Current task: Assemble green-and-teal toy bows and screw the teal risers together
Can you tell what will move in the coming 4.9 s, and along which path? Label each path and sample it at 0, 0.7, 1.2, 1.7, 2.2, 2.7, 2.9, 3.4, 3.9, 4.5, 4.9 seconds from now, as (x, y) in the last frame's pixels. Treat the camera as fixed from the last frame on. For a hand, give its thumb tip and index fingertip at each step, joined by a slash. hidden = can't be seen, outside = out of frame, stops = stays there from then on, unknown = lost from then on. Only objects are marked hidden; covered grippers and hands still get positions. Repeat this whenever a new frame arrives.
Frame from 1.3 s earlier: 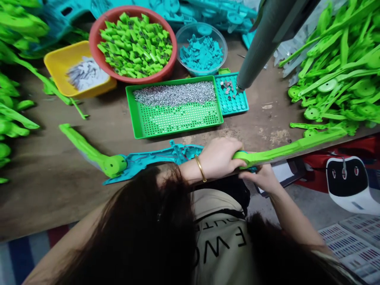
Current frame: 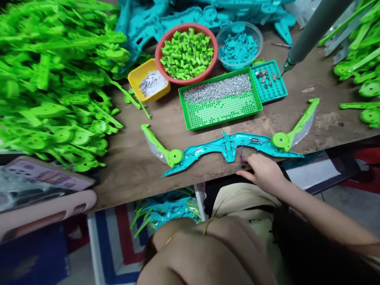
right hand: (238, 171)/(246, 166) (243, 167)/(242, 161) (247, 164)/(241, 153) (245, 137)/(241, 134) (242, 132)/(236, 134) (237, 134)/(233, 133) (237, 136)/(234, 135) (241, 138)/(233, 136) (237, 137)/(235, 137) (251, 145)/(248, 138) (244, 146)/(245, 142)

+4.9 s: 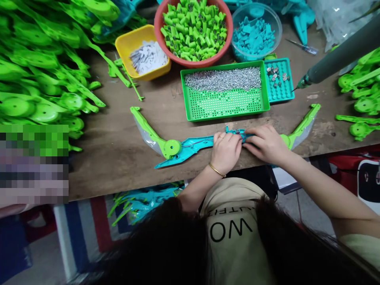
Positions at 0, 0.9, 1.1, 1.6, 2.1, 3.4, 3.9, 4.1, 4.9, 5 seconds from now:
left hand: (241, 140)/(241, 141) (242, 139)/(243, 137) (241, 139)/(243, 137) (244, 135)/(241, 139) (242, 138)/(244, 138) (238, 140)/(237, 141) (238, 141)/(241, 136) (239, 140)/(241, 137) (241, 137)/(244, 133) (240, 138)/(244, 133)
right hand: (245, 144)/(247, 141) (253, 137)/(253, 137) (249, 133)/(250, 133) (247, 133)/(250, 133) (249, 133)/(249, 134) (244, 140)/(240, 136) (248, 142)/(245, 136) (245, 139)/(242, 136) (267, 141)/(266, 140) (267, 142)/(266, 141)

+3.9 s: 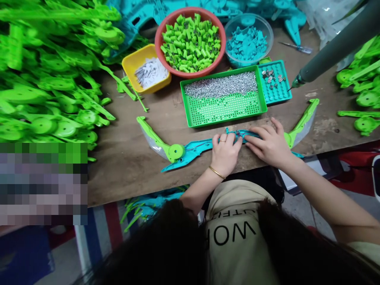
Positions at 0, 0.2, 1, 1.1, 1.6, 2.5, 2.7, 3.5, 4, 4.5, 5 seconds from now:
left hand: (239, 144)/(242, 139) (240, 143)/(241, 139) (241, 140)/(245, 135) (241, 140)/(244, 135) (239, 141)/(244, 135) (241, 141)/(244, 135) (241, 141)/(244, 135) (243, 143)/(251, 141) (242, 141)/(250, 135) stops
right hand: (248, 144)/(245, 138) (245, 141)/(243, 138) (268, 142)/(267, 141) (267, 142)/(267, 142) (265, 141)/(265, 138) (259, 138)/(258, 138) (259, 139)/(257, 140) (264, 154)/(259, 143) (271, 145)/(269, 141) stops

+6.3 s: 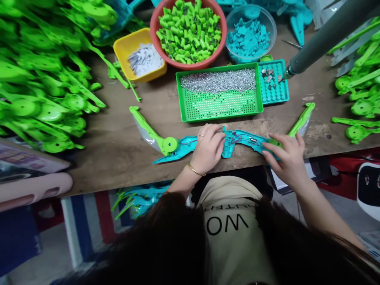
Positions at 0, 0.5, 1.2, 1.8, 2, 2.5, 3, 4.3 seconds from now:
left hand: (224, 140)/(227, 137) (236, 151)/(236, 142) (225, 153)/(224, 145) (193, 162)/(184, 148) (200, 159)/(195, 148) (164, 160)/(161, 153) (142, 165)/(141, 158) (126, 154)/(96, 111)
right hand: (263, 153)/(262, 146) (242, 149)/(238, 139) (241, 149)/(236, 137) (248, 138)/(239, 127) (224, 143)/(221, 139) outside outside (193, 50)/(189, 43)

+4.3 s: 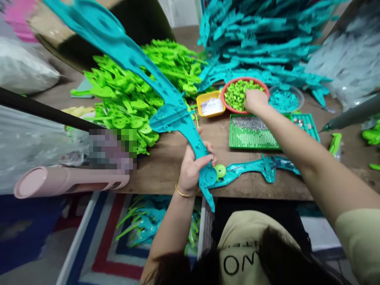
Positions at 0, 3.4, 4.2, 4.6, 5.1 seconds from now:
teal riser cover half: (169, 111) hidden (247, 213) (185, 187) (218, 215)
small green spring catch: hidden (211, 177) (196, 191) hidden hidden
right hand: (244, 104)/(244, 101) (214, 179)/(210, 173) (213, 192)/(206, 182) (223, 224)/(207, 196) (254, 184)/(240, 172)

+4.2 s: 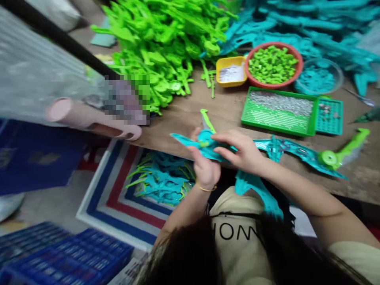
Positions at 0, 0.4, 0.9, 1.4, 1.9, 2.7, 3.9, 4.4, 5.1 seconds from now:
teal riser cover half: (246, 179) (194, 141) (220, 173) (301, 124) (277, 101) (275, 105) stops
left hand: (184, 145)/(199, 129) (143, 136)/(174, 112) (221, 157)/(241, 164) unknown
right hand: (220, 150)/(215, 140) (225, 178)/(213, 153) (262, 154)/(252, 137) (332, 153)/(337, 126) (302, 125)/(315, 108) (281, 147)/(277, 146) (287, 144)/(282, 146) (291, 139)/(287, 139) (307, 125)/(306, 109)

